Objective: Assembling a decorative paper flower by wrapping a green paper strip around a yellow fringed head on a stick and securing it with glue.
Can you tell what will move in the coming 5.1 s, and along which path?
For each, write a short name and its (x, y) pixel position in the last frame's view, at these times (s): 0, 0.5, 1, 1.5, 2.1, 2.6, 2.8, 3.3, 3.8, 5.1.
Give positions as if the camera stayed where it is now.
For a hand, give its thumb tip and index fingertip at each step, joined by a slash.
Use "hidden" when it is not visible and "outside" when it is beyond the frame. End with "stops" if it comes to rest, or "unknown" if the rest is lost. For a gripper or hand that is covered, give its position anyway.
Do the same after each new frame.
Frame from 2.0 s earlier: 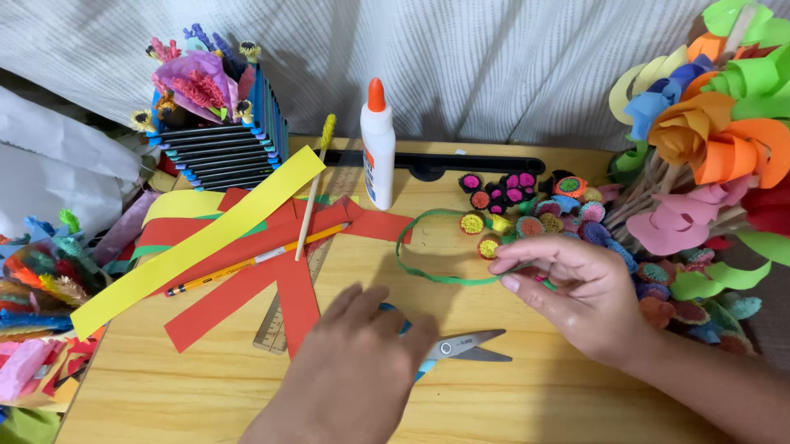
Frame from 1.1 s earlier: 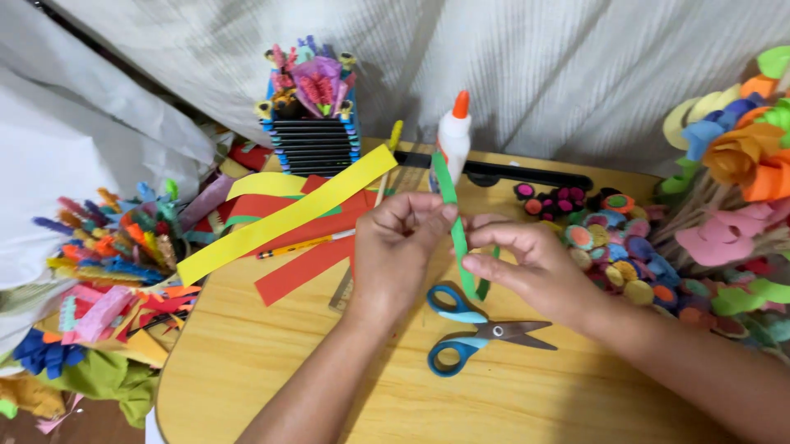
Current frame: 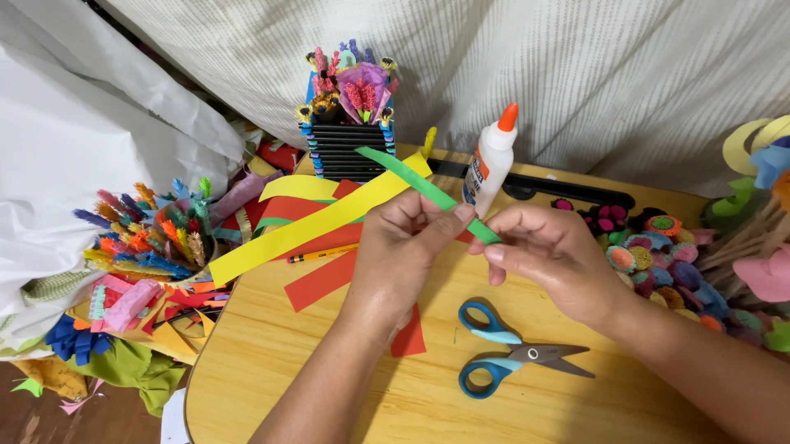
green fringed paper strip: (438, 197) (447, 197) (431, 193) (412, 187) (390, 209) (388, 206) (389, 204) (393, 195) (403, 205) (395, 289)
left hand: (482, 207)/(471, 218) (493, 229)/(481, 225) (452, 198)/(444, 209) (468, 195)/(455, 207) (496, 213)/(487, 209) (489, 218)/(482, 204) (482, 217)/(473, 205) (477, 219)/(471, 208) (500, 288)/(491, 296) (507, 280)/(500, 258)
right hand: (489, 250)/(479, 250) (492, 246)/(493, 254) (492, 243)/(487, 257) (491, 239)/(480, 248) (501, 227)/(487, 213) (508, 223)/(494, 205) (519, 213)/(494, 208) (513, 219)/(490, 205) (524, 227)/(508, 215) (546, 251)/(543, 233)

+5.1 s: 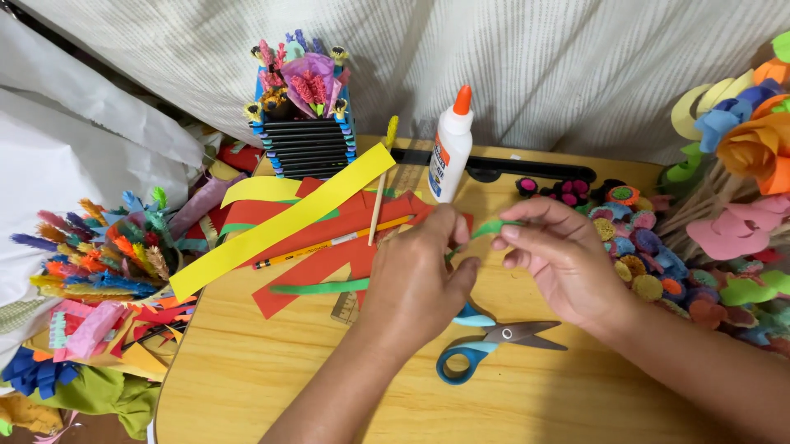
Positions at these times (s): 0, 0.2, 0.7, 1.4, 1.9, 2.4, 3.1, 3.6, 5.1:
green fringed paper strip: (362, 285) (477, 229) (479, 240) (482, 255) (484, 263) (482, 261) (487, 265) (482, 261) (475, 268)
left hand: (471, 265)/(462, 244) (465, 265)/(455, 255) (517, 231)/(494, 226) (488, 229)/(490, 229) (479, 221)/(489, 236) (483, 221)/(486, 238) (487, 225)/(490, 234) (479, 214)/(489, 230) (493, 234)/(490, 233)
right hand: (508, 232)/(505, 214) (522, 216)/(525, 187) (505, 260)/(510, 175) (509, 226)/(504, 224) (503, 234)/(503, 236) (500, 231)/(503, 237) (506, 218)/(505, 226) (502, 225)/(503, 232) (507, 219)/(501, 228)

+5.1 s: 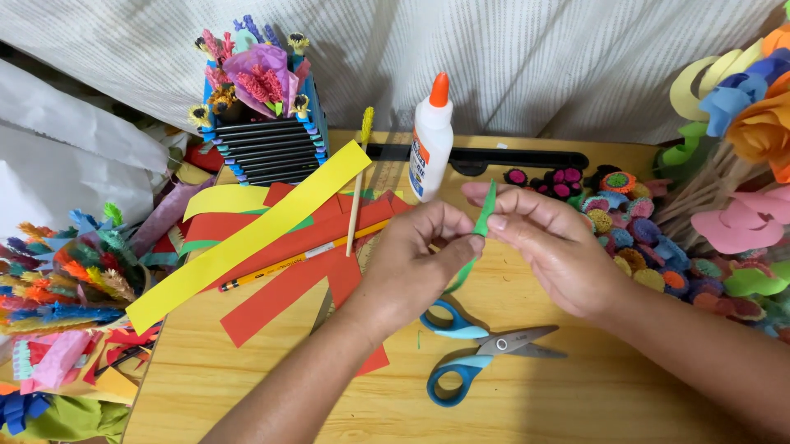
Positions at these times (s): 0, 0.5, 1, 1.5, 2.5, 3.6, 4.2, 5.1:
green fringed paper strip: (462, 277) (458, 275) (466, 279) (446, 292) (466, 300) (469, 302) (479, 293) (486, 289)
left hand: (479, 240)/(476, 239) (473, 231)/(469, 231) (460, 217)/(475, 228) (478, 233)/(482, 222) (464, 224)/(474, 232) (485, 242)/(483, 242) (474, 232)/(472, 236) (483, 243)/(479, 238)

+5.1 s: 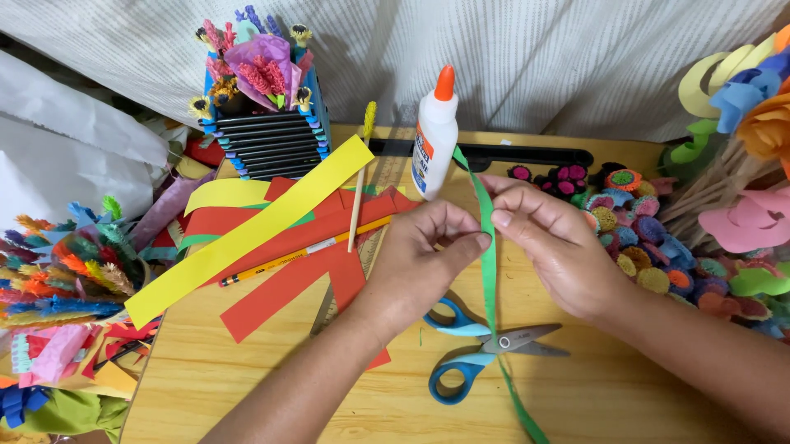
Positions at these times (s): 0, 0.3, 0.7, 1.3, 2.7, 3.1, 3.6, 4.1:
green fringed paper strip: (489, 286) (478, 282) (478, 276) (481, 273) (479, 261) (479, 259) (481, 257) (481, 252)
left hand: (486, 240)/(482, 235) (480, 231)/(477, 230) (465, 215)/(475, 228) (485, 234)/(483, 231) (462, 211)/(477, 235) (481, 231)/(476, 236) (463, 218)/(477, 232) (463, 223)/(478, 230)
right hand: (499, 214)/(494, 224) (493, 224)/(492, 234) (486, 229)/(489, 240) (501, 214)/(498, 228) (489, 227)/(487, 236) (494, 222)/(488, 231) stops

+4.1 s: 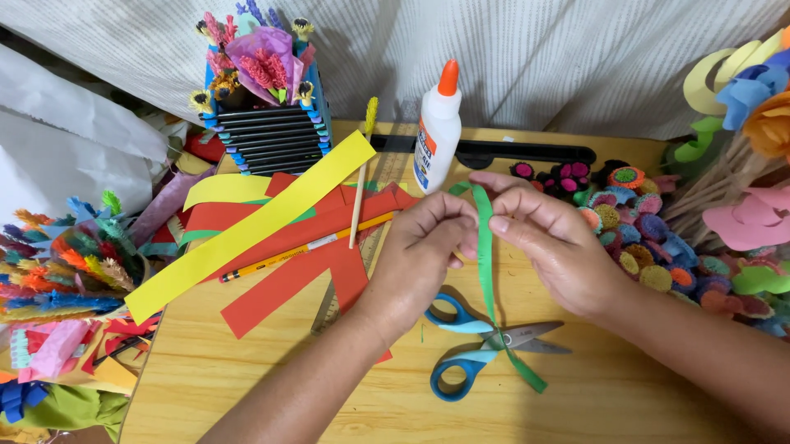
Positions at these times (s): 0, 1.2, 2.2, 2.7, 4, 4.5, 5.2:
green fringed paper strip: (484, 249) (486, 247) (488, 245) (491, 242) (490, 236) stops
left hand: (466, 219)/(480, 227) (469, 207)/(475, 238) (484, 218)/(473, 236) (490, 225)/(483, 235) (469, 214)/(478, 234) (489, 229)/(485, 237) (470, 215)/(476, 235)

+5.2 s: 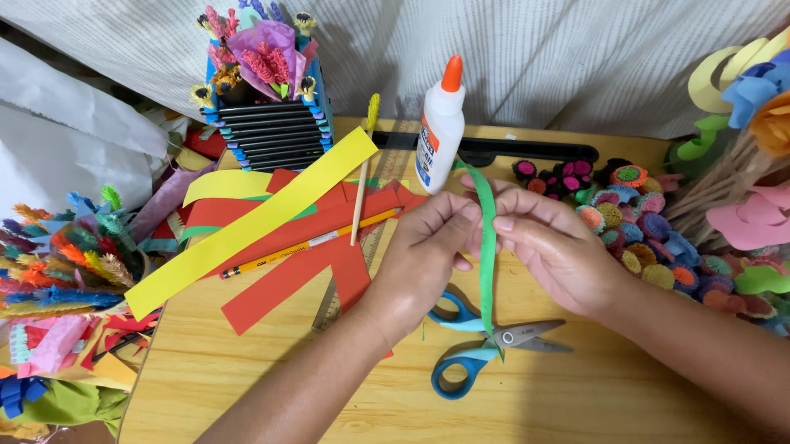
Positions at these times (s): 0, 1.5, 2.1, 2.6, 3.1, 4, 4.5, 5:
green fringed paper strip: (489, 228) (488, 225) (492, 223) (487, 211) (486, 217) (487, 208) stops
left hand: (472, 212)/(478, 232) (481, 211)/(485, 229) (473, 213)/(486, 228) (492, 220)/(488, 226) (478, 213)/(484, 230) (488, 224)/(487, 229) (481, 205)/(485, 231) (487, 215)/(484, 233)
right hand: (496, 224)/(487, 230) (500, 220)/(493, 227) (500, 210)/(495, 214) (498, 214)/(493, 220) (496, 223)/(493, 229) (504, 209)/(496, 222) (499, 219)/(492, 229) (493, 217)/(487, 223)

